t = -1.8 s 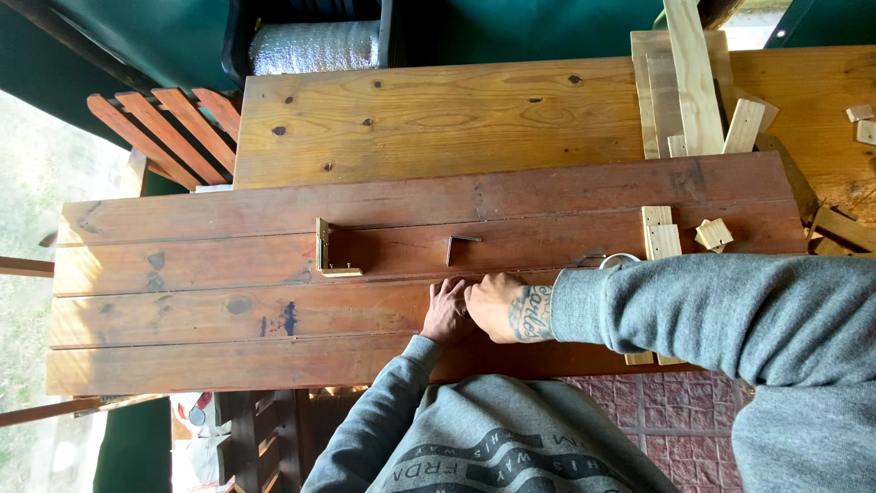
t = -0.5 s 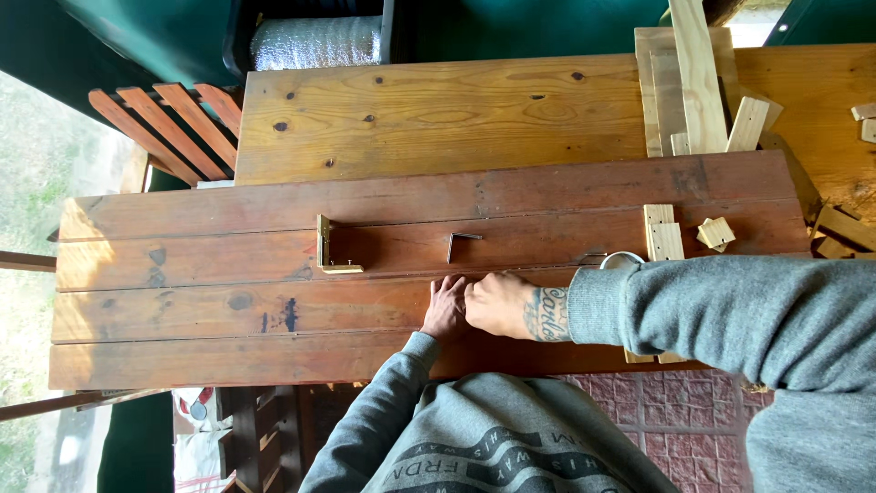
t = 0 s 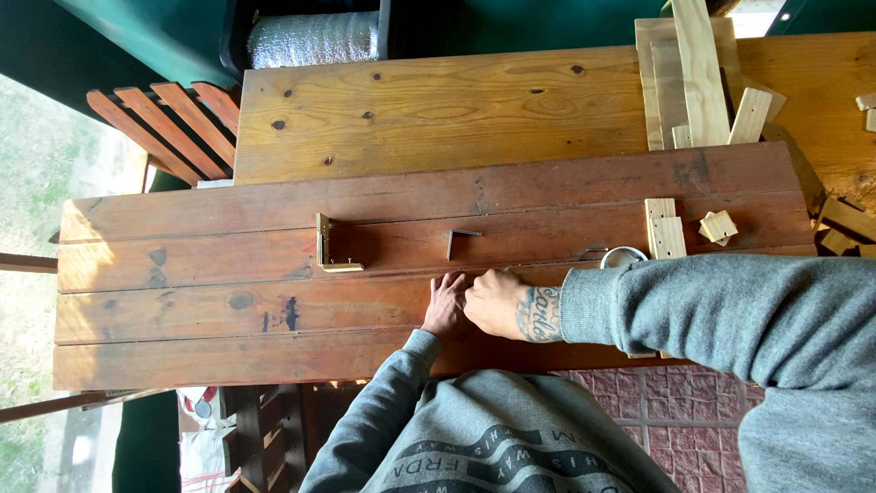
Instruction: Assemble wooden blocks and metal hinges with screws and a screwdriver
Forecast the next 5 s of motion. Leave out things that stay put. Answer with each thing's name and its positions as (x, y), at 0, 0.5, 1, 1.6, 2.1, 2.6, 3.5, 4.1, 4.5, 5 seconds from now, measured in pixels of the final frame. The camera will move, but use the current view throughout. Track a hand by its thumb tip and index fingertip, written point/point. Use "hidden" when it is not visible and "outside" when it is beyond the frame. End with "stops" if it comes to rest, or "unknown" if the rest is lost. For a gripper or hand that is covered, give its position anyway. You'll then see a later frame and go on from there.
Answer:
screwdriver with black and green handle: hidden hidden hidden hidden hidden hidden (468, 297) (489, 299) (505, 300) (530, 302)
left hand: (482, 309)/(472, 302) (480, 304)/(473, 298) (479, 307)/(470, 304) (483, 311)/(472, 299) (481, 305)/(472, 302) (479, 303)/(470, 300) (482, 312)/(474, 305) (482, 314)/(471, 304) (490, 314)/(479, 302) (500, 319)/(490, 290)
right hand: (478, 305)/(491, 313) (482, 304)/(483, 301) (479, 305)/(493, 314) (489, 306)/(480, 294) (478, 310)/(489, 317) (472, 308)/(475, 300) (482, 307)/(496, 307) (487, 305)/(494, 303) (533, 301)/(524, 300) (548, 305)/(542, 302)

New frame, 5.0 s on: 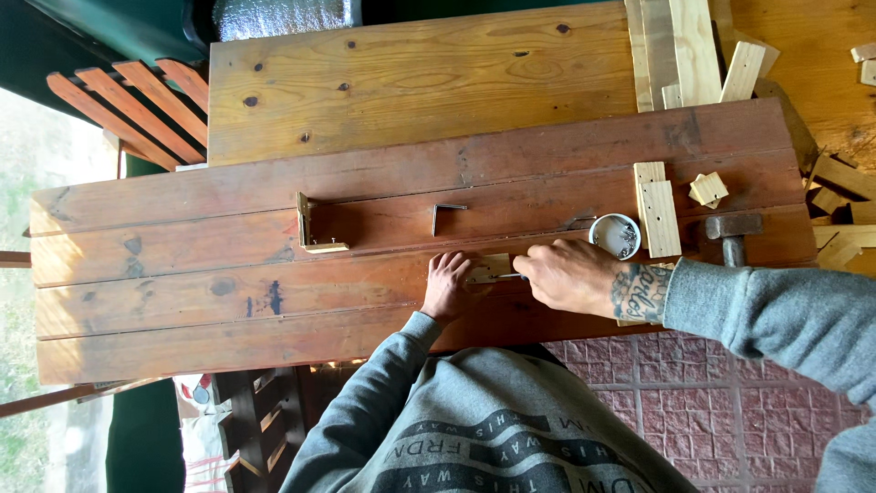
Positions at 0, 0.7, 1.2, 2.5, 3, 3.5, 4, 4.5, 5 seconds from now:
screwdriver with black and green handle: (520, 275) (514, 275) (507, 274) (486, 277) stops
right hand: (538, 277)/(532, 274) (531, 275)/(528, 273) (521, 274)/(527, 274) (510, 272)/(498, 258) (510, 270)/(506, 270) (516, 276)/(509, 263) (513, 272)/(521, 279) (509, 268)/(517, 268) (511, 267)/(523, 273)

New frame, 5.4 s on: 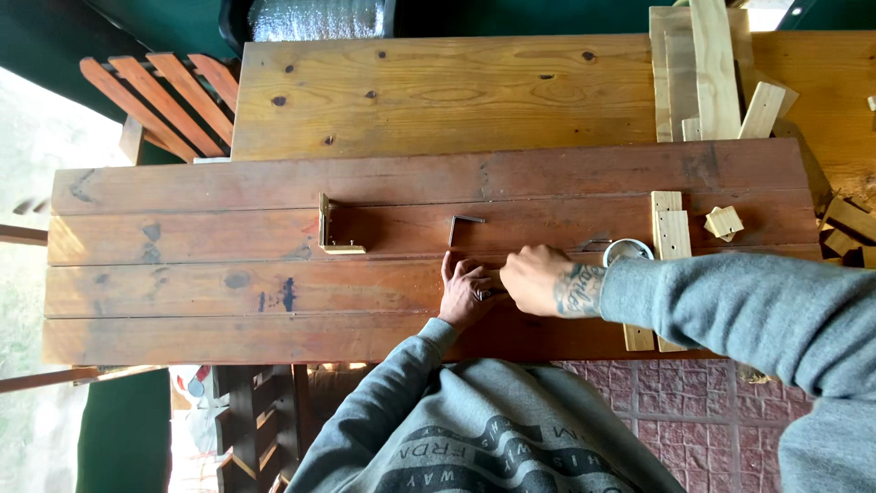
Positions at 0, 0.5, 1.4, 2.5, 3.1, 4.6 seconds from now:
right hand: (522, 290)/(529, 294) (525, 285)/(535, 292) (539, 297)/(517, 282) (508, 280)/(518, 280) (520, 284)/(517, 277) (539, 291)/(527, 287)

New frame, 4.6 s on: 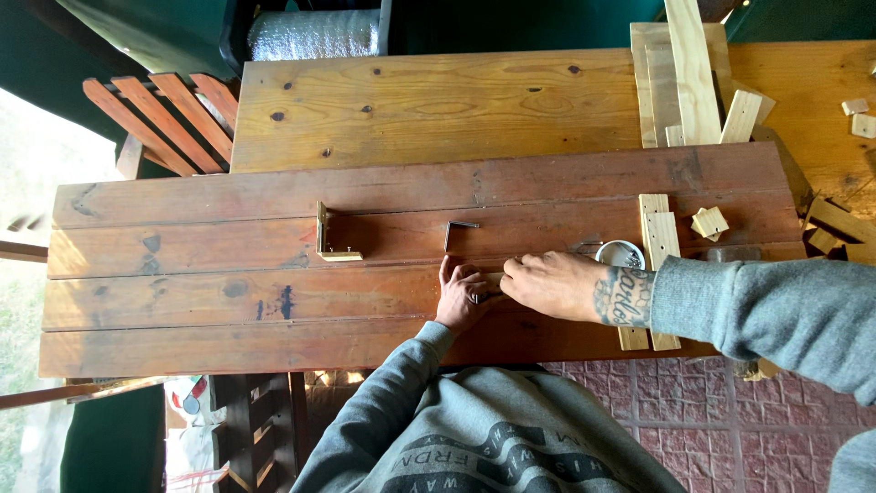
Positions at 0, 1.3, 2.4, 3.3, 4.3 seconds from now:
right hand: (532, 286)/(521, 283) (535, 287)/(525, 278) (536, 290)/(517, 269) (527, 303)/(532, 286) (522, 301)/(516, 290)

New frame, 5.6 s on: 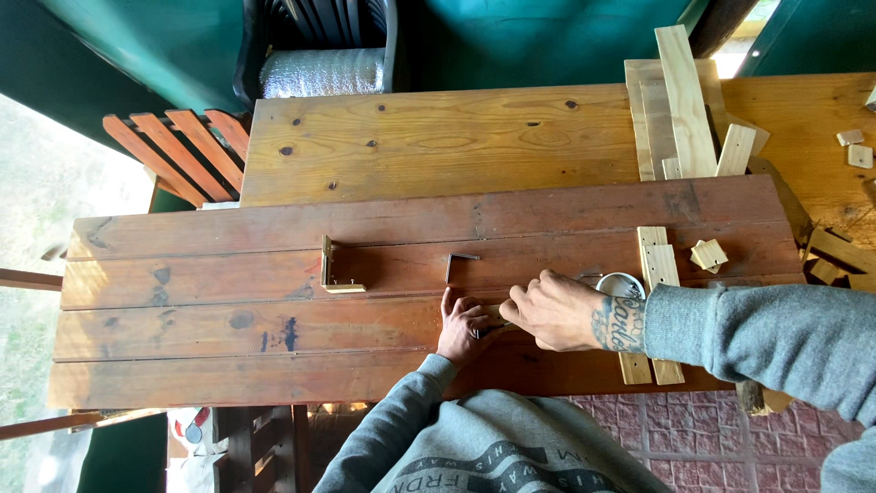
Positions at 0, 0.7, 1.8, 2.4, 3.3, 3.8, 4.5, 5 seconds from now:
right hand: (544, 327)/(519, 305) (522, 332)/(525, 317) (513, 327)/(508, 323) (516, 324)/(529, 324) (521, 326)/(514, 321) (513, 324)/(524, 326) (517, 323)/(514, 321) (507, 324)/(515, 308)

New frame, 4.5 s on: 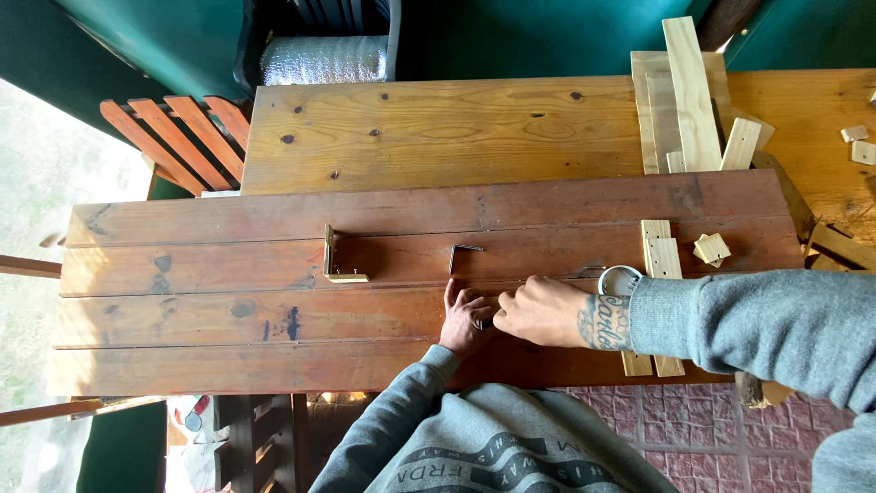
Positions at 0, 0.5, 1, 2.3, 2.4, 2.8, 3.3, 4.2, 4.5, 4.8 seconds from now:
screwdriver with black and green handle: (493, 322) (500, 317) (506, 318) (500, 317) (499, 319) (497, 318) (501, 315) (542, 298) stops
right hand: (518, 314)/(514, 313) (507, 316)/(515, 299) (527, 317)/(509, 286) (532, 313)/(510, 296) (532, 313)/(513, 299) (516, 320)/(520, 309) (498, 318)/(533, 309) (558, 332)/(571, 323) (554, 341)/(573, 328) (573, 345)/(591, 333)

